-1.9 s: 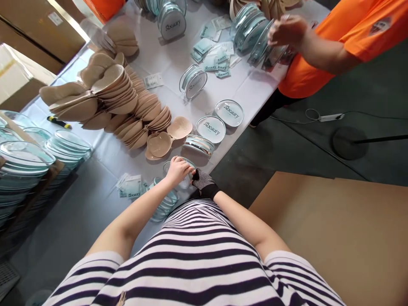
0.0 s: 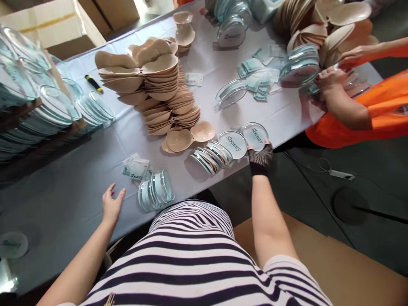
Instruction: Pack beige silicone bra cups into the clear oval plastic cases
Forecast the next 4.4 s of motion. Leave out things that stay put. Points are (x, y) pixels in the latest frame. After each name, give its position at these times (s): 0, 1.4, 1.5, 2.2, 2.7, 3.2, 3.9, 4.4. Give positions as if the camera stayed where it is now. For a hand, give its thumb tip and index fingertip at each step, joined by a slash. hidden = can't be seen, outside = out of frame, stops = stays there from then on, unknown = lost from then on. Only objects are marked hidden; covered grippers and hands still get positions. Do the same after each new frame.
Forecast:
clear oval plastic case: (254, 137) (250, 137) (245, 139) (241, 137) (244, 139) stops
clear oval plastic case: (163, 187) (193, 168) (192, 165) (184, 166) stops
clear oval plastic case: (147, 194) (180, 171) (178, 171) (169, 174) stops
pair of beige bra cups: (191, 136) (191, 136) (191, 136) (191, 136) (188, 136) (168, 153) (183, 208) (174, 214)
left hand: (126, 187)/(117, 182) (193, 186)/(198, 168) (192, 183)/(196, 165) (141, 170)/(133, 163) (145, 169)/(139, 162) (157, 154)/(162, 151) (172, 197)/(170, 203) (175, 198)/(177, 202)
right hand: (247, 148)/(260, 142) (252, 135)/(263, 134) (246, 137)/(256, 133) (211, 133)/(214, 125) (190, 126)/(190, 125) (161, 142)/(159, 142) (177, 195)/(179, 196) (172, 191)/(176, 194)

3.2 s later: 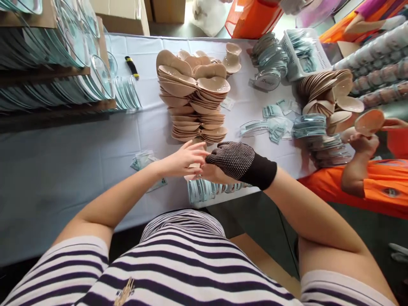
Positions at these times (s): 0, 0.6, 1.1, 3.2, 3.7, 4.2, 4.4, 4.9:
pair of beige bra cups: (207, 171) (207, 230) (197, 233) hidden (197, 246) (192, 216) (198, 214) (169, 207)
left hand: (203, 171)/(204, 168) (208, 219)/(202, 223) (207, 219)/(205, 223) unknown
right hand: (212, 162)/(205, 159) (212, 218)/(211, 218) (210, 213)/(211, 216) unknown

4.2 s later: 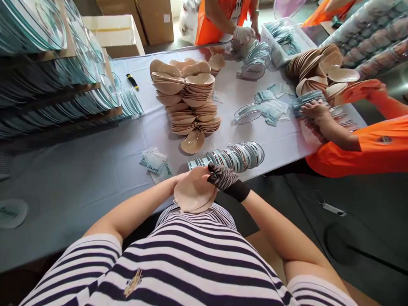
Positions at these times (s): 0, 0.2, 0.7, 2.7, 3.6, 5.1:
clear oval plastic case: (205, 162) (205, 162) (205, 162) (206, 174) (206, 165) (209, 179)
clear oval plastic case: (193, 165) (193, 165) (193, 165) (199, 175) (209, 187) (209, 187)
pair of beige bra cups: (195, 190) (200, 189) (173, 188) (216, 160) (216, 186) (213, 179)
right hand: (204, 172)/(205, 166) (203, 166)/(204, 168) (167, 160)/(168, 158) (228, 169)/(228, 159) (220, 194)/(221, 185) (219, 185)/(217, 183)

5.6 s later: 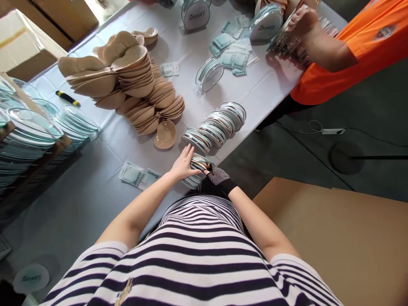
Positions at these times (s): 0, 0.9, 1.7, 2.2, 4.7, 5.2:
clear oval plastic case: (198, 163) (201, 165) (201, 164) (191, 159) (186, 151) (186, 151)
clear oval plastic case: (191, 180) (191, 180) (191, 180) (183, 176) (178, 158) (178, 158)
pair of beige bra cups: (199, 164) (201, 165) (201, 164) (192, 158) hidden hidden
stack of beige bra cups: (160, 117) (160, 117) (160, 117) (160, 117) (168, 131) (165, 130)
left hand: (200, 171)/(195, 146) (196, 164)/(196, 165) (200, 166)/(197, 167) (178, 185)/(171, 165) (138, 122)/(144, 126) (138, 141)/(136, 132)
right hand: (206, 170)/(206, 167) (202, 171)/(201, 172) (200, 168)/(201, 171) (194, 170)/(188, 162) unknown

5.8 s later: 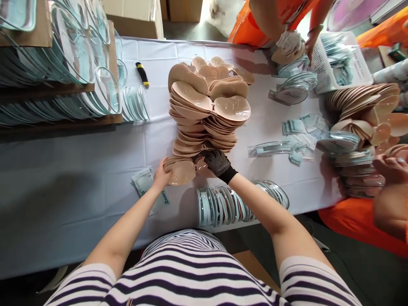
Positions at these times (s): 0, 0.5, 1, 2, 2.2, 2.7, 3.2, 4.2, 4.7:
pair of beige bra cups: (193, 171) (195, 172) (193, 184) (199, 276) (206, 300) (196, 303) (189, 293) (144, 244) (128, 233)
small teal and white sachet: hidden hidden hidden (135, 223) (135, 223) (135, 223) (135, 223) (125, 202) (98, 198)
left hand: (171, 171)/(168, 157) (171, 171)/(169, 160) (190, 187)/(196, 185) (196, 270)/(199, 274) (206, 293)/(200, 293) (198, 302)/(201, 293) (199, 242)/(200, 236) (133, 237)/(150, 229) (106, 232)/(133, 217)
right hand: (207, 163)/(202, 159) (204, 168)/(202, 167) (193, 184)/(199, 183) (208, 242)/(205, 239) (210, 267)/(208, 264) (212, 278)/(209, 277) (175, 288)/(159, 271) (149, 203)/(144, 195) (129, 194)/(120, 192)

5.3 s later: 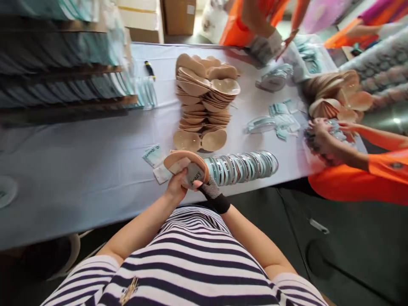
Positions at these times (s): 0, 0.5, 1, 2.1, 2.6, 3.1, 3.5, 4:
clear oval plastic case: (211, 171) hidden hidden (211, 182) (211, 184) (210, 182) stops
pair of beige bra cups: (187, 166) (221, 169) (220, 186) (215, 187) stops
small teal and white sachet: (190, 173) (225, 176) hidden hidden hidden hidden hidden hidden
left hand: (186, 168)/(186, 165) (223, 178)/(220, 170) unknown
right hand: (191, 178)/(199, 158) (226, 180)/(225, 172) (224, 198)/(227, 186) (215, 193)/(218, 192) unknown

